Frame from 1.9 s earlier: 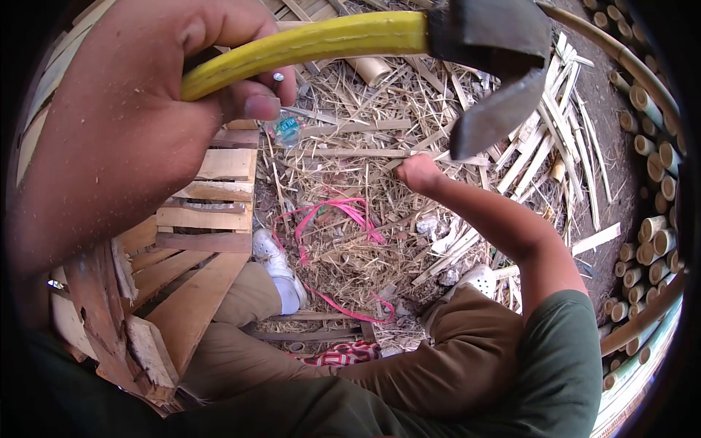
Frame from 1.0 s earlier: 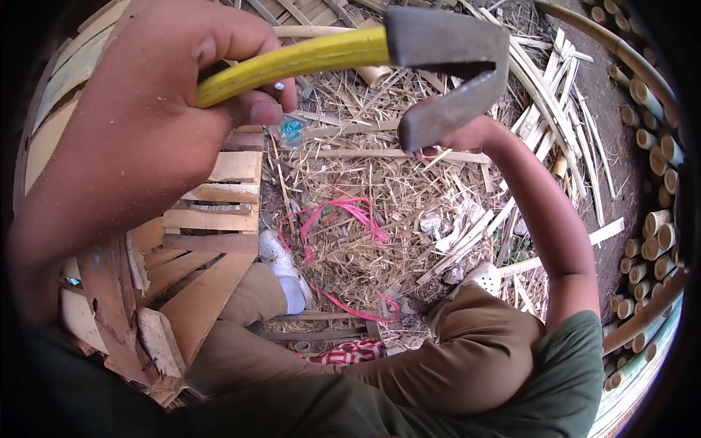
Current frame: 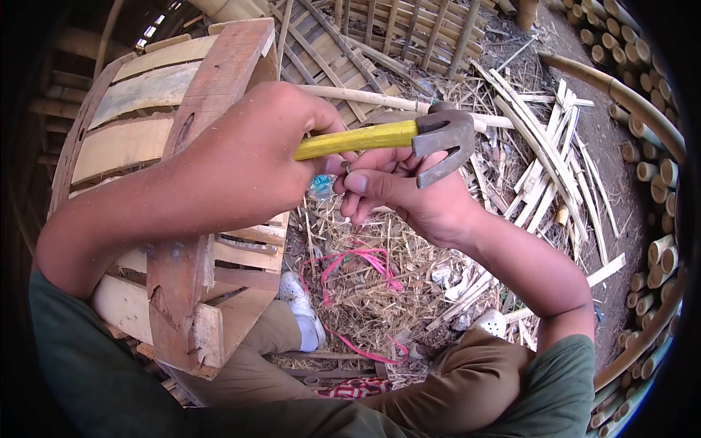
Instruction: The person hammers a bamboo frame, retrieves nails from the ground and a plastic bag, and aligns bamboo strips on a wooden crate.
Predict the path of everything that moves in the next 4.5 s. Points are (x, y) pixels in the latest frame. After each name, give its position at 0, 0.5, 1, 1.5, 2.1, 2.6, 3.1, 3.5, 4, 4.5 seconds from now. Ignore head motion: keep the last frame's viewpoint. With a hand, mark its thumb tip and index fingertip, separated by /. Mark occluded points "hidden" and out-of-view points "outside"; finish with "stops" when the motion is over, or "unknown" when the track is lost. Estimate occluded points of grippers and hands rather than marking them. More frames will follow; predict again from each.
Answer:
yellow-handled claw hammer: (392, 135) (395, 141) (394, 152) (394, 160) (396, 156) (392, 158) (386, 164) (393, 173) (388, 174) (395, 177)
long flat bamboo strip: (395, 212) (395, 212) (395, 212) (395, 212) (395, 212) (395, 212) (428, 241) (447, 231) (415, 223) (415, 223)
left hand: (311, 161)/(328, 160) (308, 165)/(327, 160) (306, 176)/(319, 176) (319, 176)/(323, 170) (332, 174)/(330, 165) (319, 164)/(315, 156) (320, 170)/(319, 164) (355, 187)/(356, 182) (318, 174)/(325, 170) (347, 189)/(357, 177)
right hand: (358, 188)/(344, 173) (363, 172)/(360, 143) (353, 183)/(370, 145) (358, 180)/(369, 141) (372, 165)/(372, 137) (459, 236)/(450, 229) (458, 263)/(446, 255) (479, 236)/(472, 232) (435, 214)/(428, 213) (422, 209)/(424, 212)

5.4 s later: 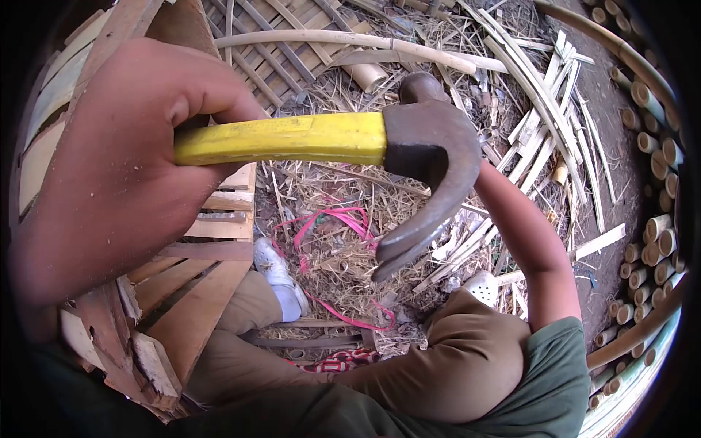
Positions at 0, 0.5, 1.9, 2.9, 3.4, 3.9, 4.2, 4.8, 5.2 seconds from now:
yellow-handled claw hammer: (348, 138) (360, 133) (324, 136) (347, 139) (346, 145) (351, 147) (347, 159) stops
left hand: (218, 146)/(235, 131) (234, 138)/(238, 125) (265, 150)/(282, 129) (223, 159)/(243, 141) (230, 162)/(247, 146) (238, 162)/(249, 142) (243, 175)/(252, 158) (232, 165)/(243, 150) (253, 180)/(250, 160)
right hand: (398, 149)/(398, 147) (384, 136)/(382, 132) (387, 131)/(382, 125) (314, 159)/(301, 138) (282, 182)/(279, 165) (296, 189)/(281, 162) (299, 170)/(282, 164) (281, 187)/(260, 176) (289, 174)/(272, 168)

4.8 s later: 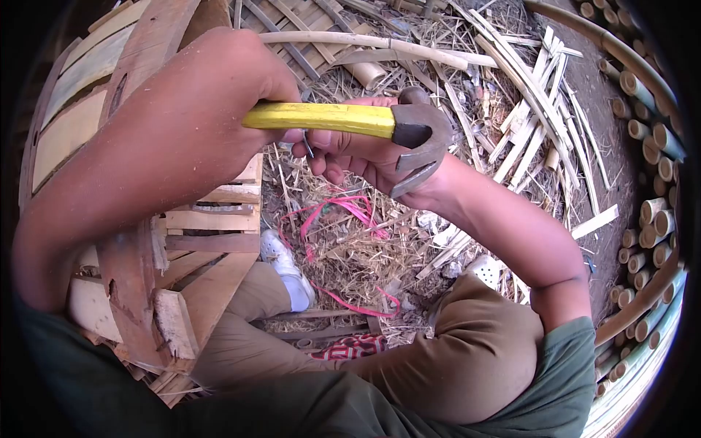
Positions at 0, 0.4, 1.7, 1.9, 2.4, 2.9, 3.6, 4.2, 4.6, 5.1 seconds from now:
yellow-handled claw hammer: (364, 119) (362, 119) (343, 116) (337, 123) (333, 126) (331, 125) (345, 120) (350, 65) (324, 59) (329, 66)
long flat bamboo strip: (427, 187) (427, 187) (427, 187) (427, 187) (427, 187) (426, 185) (497, 62) (488, 47) stops
pale thin bamboo strip: hidden hidden (460, 105) (460, 105) (462, 100) (492, 93) stops
left hand: (269, 126)/(279, 115) (288, 136)/(286, 121) (268, 123)/(291, 109) (262, 124)/(283, 112) (262, 125)/(282, 114) (262, 127)/(282, 115) (263, 124)/(286, 111) (271, 80)/(281, 78) (258, 87)/(274, 79) (266, 90)/(282, 81)
right hand: (313, 139)/(291, 137) (316, 134)/(299, 134) (450, 180)/(452, 171) (446, 183)/(453, 179) (481, 142)/(491, 142) (432, 202)/(445, 185) (510, 107)/(523, 101) (357, 96)/(357, 93) (359, 82)/(357, 85) (359, 84)/(361, 89)

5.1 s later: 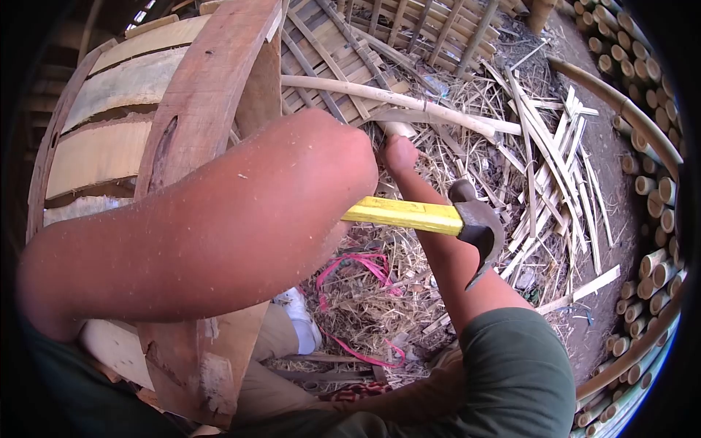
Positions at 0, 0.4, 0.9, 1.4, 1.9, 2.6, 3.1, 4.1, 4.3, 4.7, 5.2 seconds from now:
yellow-handled claw hammer: (429, 217) (425, 216) (427, 216) (425, 202) (423, 200) (423, 206) (422, 208) (413, 208) stops
left hand: (367, 229)/(378, 215) (354, 226)/(369, 211) (353, 221)/(375, 208) (353, 203)/(365, 192) (348, 201)/(363, 190) (355, 203)/(365, 192) (354, 210)/(368, 199) (343, 207)/(358, 201) (342, 213)/(356, 203) (335, 221)/(349, 212) (340, 218)/(369, 204)
right hand: (389, 143)/(391, 147) (394, 148)/(399, 151) (439, 154)/(441, 158) (447, 170)/(441, 152) (428, 203)/(417, 173) (426, 228)/(422, 209) (479, 143)/(447, 164) (472, 199)/(471, 195) (501, 160)/(501, 154) (489, 190)/(488, 175) (442, 261)/(422, 243)

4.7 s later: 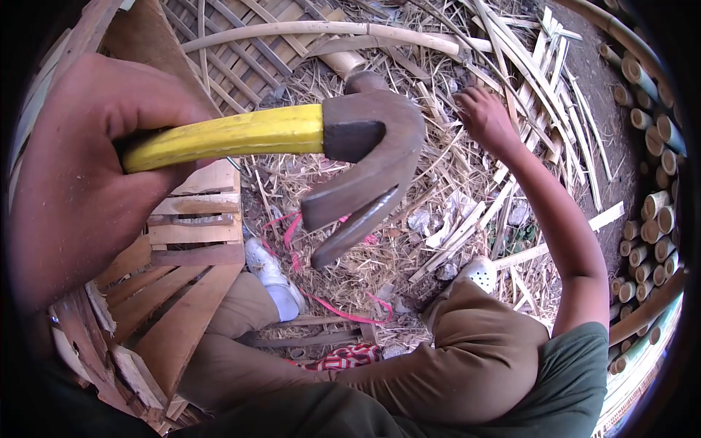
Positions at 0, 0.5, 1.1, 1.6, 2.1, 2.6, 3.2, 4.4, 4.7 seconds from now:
yellow-handled claw hammer: (288, 129) (290, 123) (296, 124) (303, 128) (307, 136) (305, 140) stops
left hand: (190, 165)/(196, 148) (192, 160)/(205, 130) (180, 162)/(192, 139) (182, 169)/(193, 140) (180, 160)/(197, 135) (192, 171)/(201, 147) (202, 169)/(205, 148) (202, 171)/(207, 152) (207, 175)/(211, 151)
right hand: (460, 112)/(457, 95) (416, 199)/(390, 182) (404, 220)/(387, 201) (401, 220)/(405, 209) (381, 195)/(357, 180) (393, 182)/(385, 177) (378, 182)/(385, 177) (384, 178)/(386, 177) (393, 156)/(392, 154)

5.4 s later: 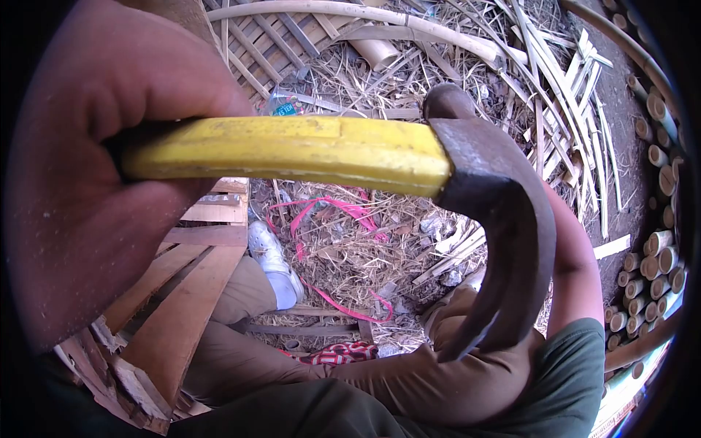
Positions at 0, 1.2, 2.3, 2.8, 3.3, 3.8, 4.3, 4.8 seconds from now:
left hand: (229, 178)/(234, 147) (227, 160)/(228, 131) (247, 195)/(245, 148) (236, 177)/(255, 151) (255, 169)/(300, 131) (177, 172)/(224, 150) (174, 176)/(215, 159) (176, 178)/(219, 158)
right hand: (424, 142)/(424, 137) (398, 174)/(388, 173) (414, 159)/(412, 157) (436, 119)/(435, 128) (377, 165)/(374, 161) (331, 210)/(306, 171) (340, 223)/(301, 186) (340, 230)/(300, 188)

